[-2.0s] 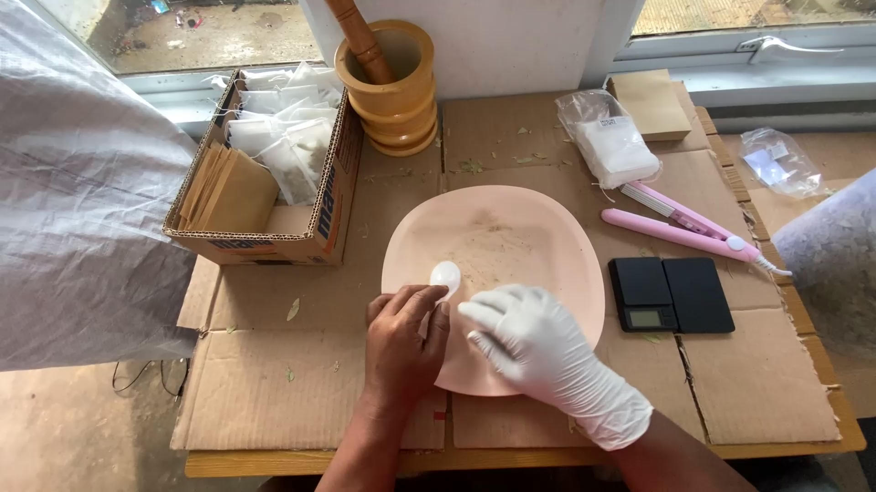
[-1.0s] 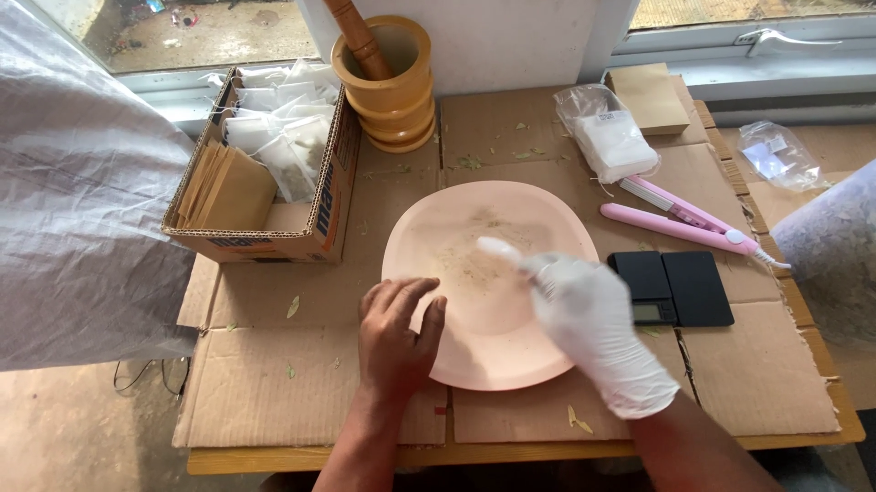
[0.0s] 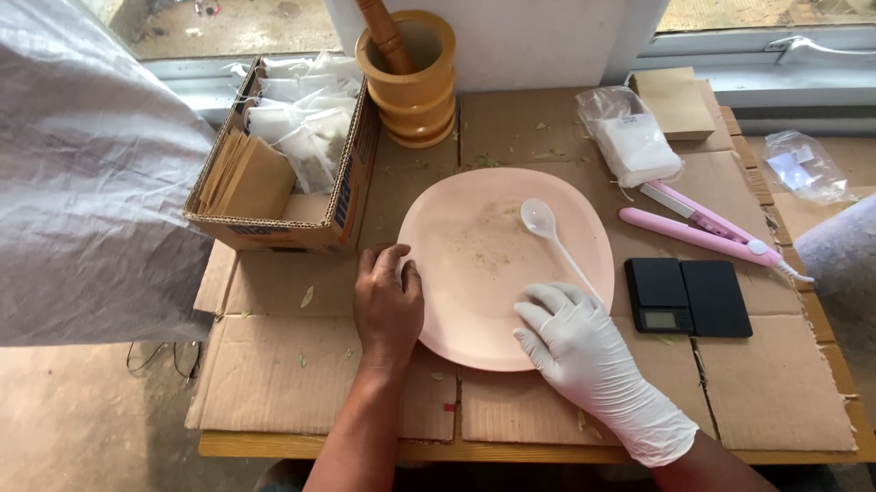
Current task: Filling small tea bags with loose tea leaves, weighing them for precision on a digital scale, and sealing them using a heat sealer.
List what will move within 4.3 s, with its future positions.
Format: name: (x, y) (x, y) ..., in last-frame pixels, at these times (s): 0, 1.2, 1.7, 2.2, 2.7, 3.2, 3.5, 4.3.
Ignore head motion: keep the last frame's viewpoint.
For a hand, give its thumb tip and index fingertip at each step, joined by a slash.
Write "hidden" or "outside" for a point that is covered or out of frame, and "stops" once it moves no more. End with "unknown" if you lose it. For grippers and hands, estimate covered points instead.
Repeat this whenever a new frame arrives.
white drawstring tea bag: hidden hidden hidden hidden (293, 104) (416, 197) (461, 224) (482, 247)
left hand: (407, 266)/(408, 251) (387, 268)/(390, 254) (260, 161)/(252, 140) (282, 139)/(292, 135) (288, 113)/(281, 111) (427, 198)/(406, 181) (468, 226)/(452, 214) (477, 247)/(468, 228)
right hand: (518, 329)/(521, 316) (302, 139)/(294, 112) (304, 133)/(293, 111) (301, 133)/(299, 124) (305, 99)/(297, 96) (444, 177)/(430, 175) (495, 212)/(489, 192) (497, 235)/(492, 224)

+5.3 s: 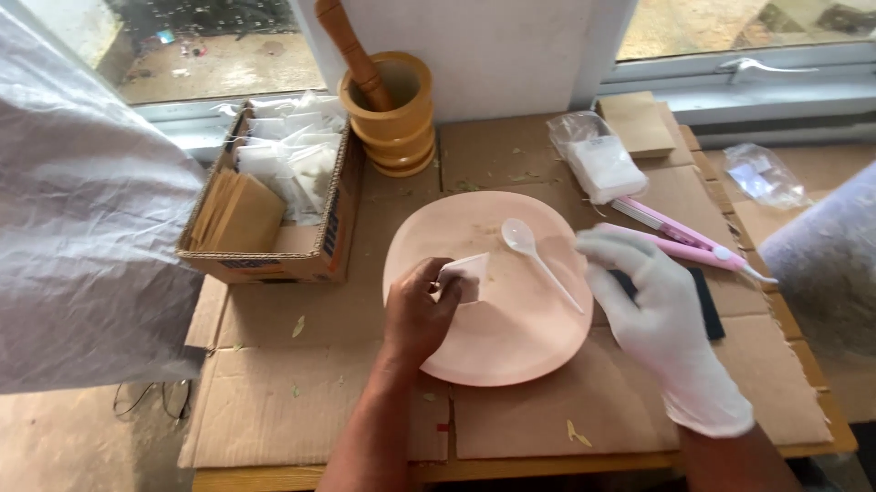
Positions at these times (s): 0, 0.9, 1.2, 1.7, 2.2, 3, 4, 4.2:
white drawstring tea bag: (464, 279) (474, 291) (473, 291) (475, 291) (475, 292) (475, 292) (641, 298) (644, 278)
left hand: (455, 285)/(458, 266) (468, 287)/(464, 275) (467, 288)/(464, 276) (467, 287)/(466, 274) (466, 285)/(465, 275) (467, 285)/(467, 279) (634, 289)/(629, 271) (625, 275)/(605, 240)
right hand: (591, 268)/(575, 243) (655, 356)/(665, 320) (653, 357)/(665, 321) (684, 354)/(684, 328) (660, 363)/(653, 368) (660, 362)/(655, 367) (635, 300)/(636, 278) (660, 277)/(661, 261)

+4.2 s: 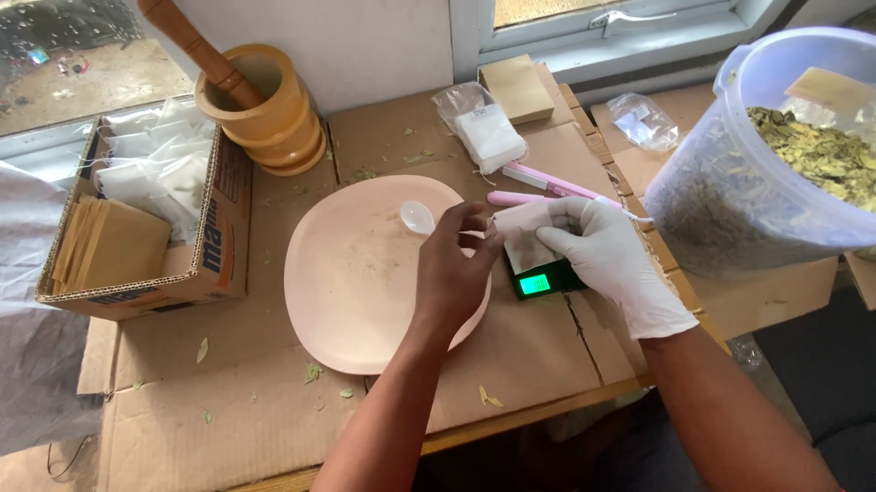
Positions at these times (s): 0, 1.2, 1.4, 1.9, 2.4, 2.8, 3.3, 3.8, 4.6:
white drawstring tea bag: (527, 236) (522, 238) (522, 238) (522, 238) (522, 238) (519, 238) (518, 242) (436, 219) (362, 259)
left hand: (500, 237)/(481, 207) (280, 287)/(267, 272) (294, 288)/(285, 272) (298, 288)/(292, 273) (302, 288)/(296, 274) (300, 288)/(295, 275) (300, 287)/(293, 273) (352, 278)/(330, 249) (361, 277)/(354, 253)
right hand: (538, 233)/(539, 218) (624, 199)/(615, 185) (599, 210)/(593, 193) (599, 212)/(593, 193) (540, 235)/(543, 209) (531, 225)/(536, 209) (529, 229)/(526, 227) (471, 223)/(456, 222) (372, 249)/(365, 227)

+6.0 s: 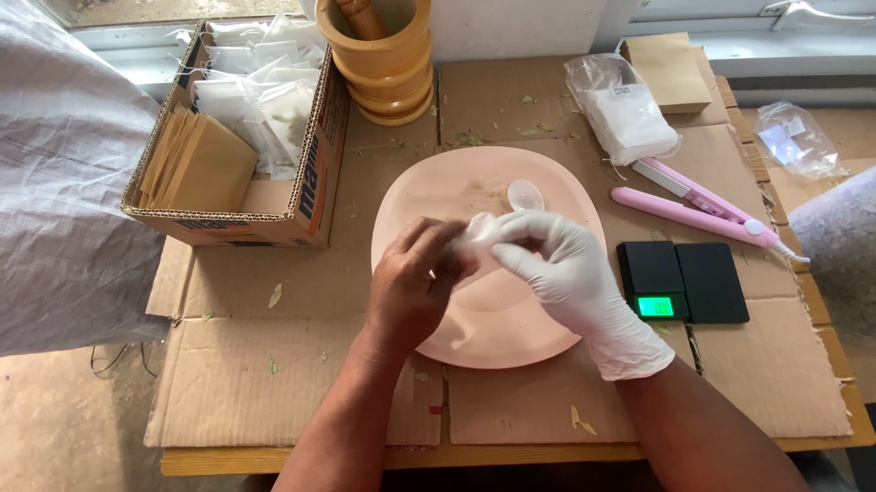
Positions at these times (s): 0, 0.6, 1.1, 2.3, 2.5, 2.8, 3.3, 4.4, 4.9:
white drawstring tea bag: (476, 242) (473, 237) (455, 250) (465, 268) (464, 268) (464, 267) (461, 265) (473, 217) (473, 231)
left hand: (479, 258)/(465, 227) (474, 260)/(456, 218) (448, 261)/(453, 233) (448, 267)/(476, 255) (444, 264)/(476, 256) (441, 264)/(475, 256) (433, 264)/(468, 248) (448, 235)/(456, 209) (457, 242)/(468, 229)
right hand: (483, 245)/(483, 241) (501, 237)/(502, 235) (514, 224)/(506, 218) (487, 255)/(478, 253) (485, 258)/(476, 257) (482, 257)/(474, 254) (484, 259)/(475, 254) (500, 213)/(506, 199) (495, 219)/(494, 207)

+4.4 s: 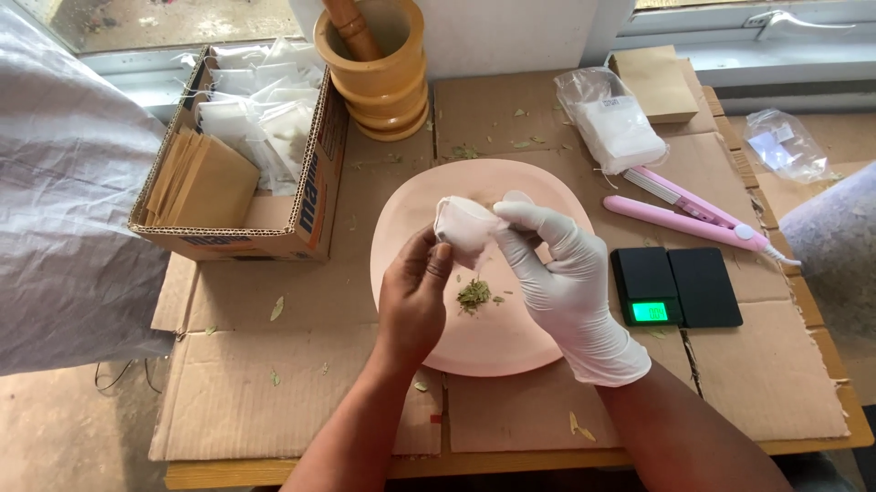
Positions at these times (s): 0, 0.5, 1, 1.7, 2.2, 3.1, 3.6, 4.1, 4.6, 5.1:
white drawstring tea bag: (467, 228) (467, 241) (467, 240) (477, 239) (479, 244) (487, 249) (637, 227) (658, 252) (648, 256) (622, 259)
left hand: (443, 246)/(451, 221) (453, 253)/(463, 239) (459, 248)/(466, 241) (454, 248)/(461, 238) (460, 256)/(463, 250) (468, 263)/(468, 261) (468, 260)/(470, 251) (472, 262)/(474, 256) (473, 264)/(475, 258) (519, 295)/(512, 258)
right hand: (492, 224)/(497, 210) (488, 229)/(486, 219) (485, 237)/(486, 224) (495, 246)/(506, 194) (503, 236)/(505, 205) (510, 239)/(514, 205) (667, 221)/(670, 178) (688, 234)/(653, 183) (680, 234)/(656, 220) (659, 248)/(652, 219)

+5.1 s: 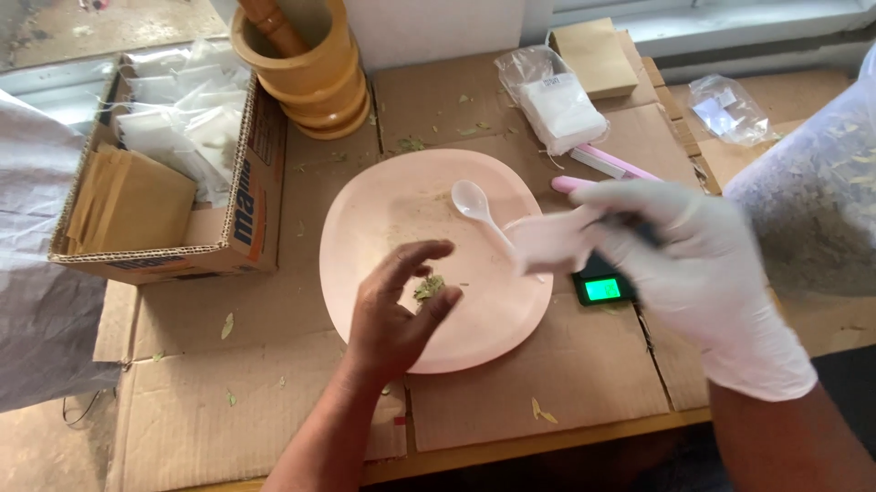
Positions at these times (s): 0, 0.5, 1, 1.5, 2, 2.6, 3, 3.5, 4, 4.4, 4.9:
white drawstring tea bag: (550, 242) (453, 271) (433, 249) (433, 250) (436, 251) (459, 269) (597, 228) (600, 233) (590, 237) stops
left hand: (459, 287)/(449, 250) (441, 279)/(429, 294) (422, 266)/(417, 273) (422, 265)/(418, 274) (424, 267)/(421, 271) (450, 285)/(440, 292) (430, 277)/(428, 267) (431, 275)/(428, 265) (432, 274)/(430, 269) (419, 269)/(419, 258) (411, 261)/(414, 256)
right hand: (585, 227)/(575, 198) (515, 244)/(496, 224) (669, 221)/(645, 202) (658, 276)/(639, 249) (654, 274)/(640, 241) (493, 264)/(485, 248) (632, 216)/(631, 200) (627, 218)/(617, 217) (623, 222)/(616, 205) (656, 200)/(646, 195) (666, 201)/(651, 194)

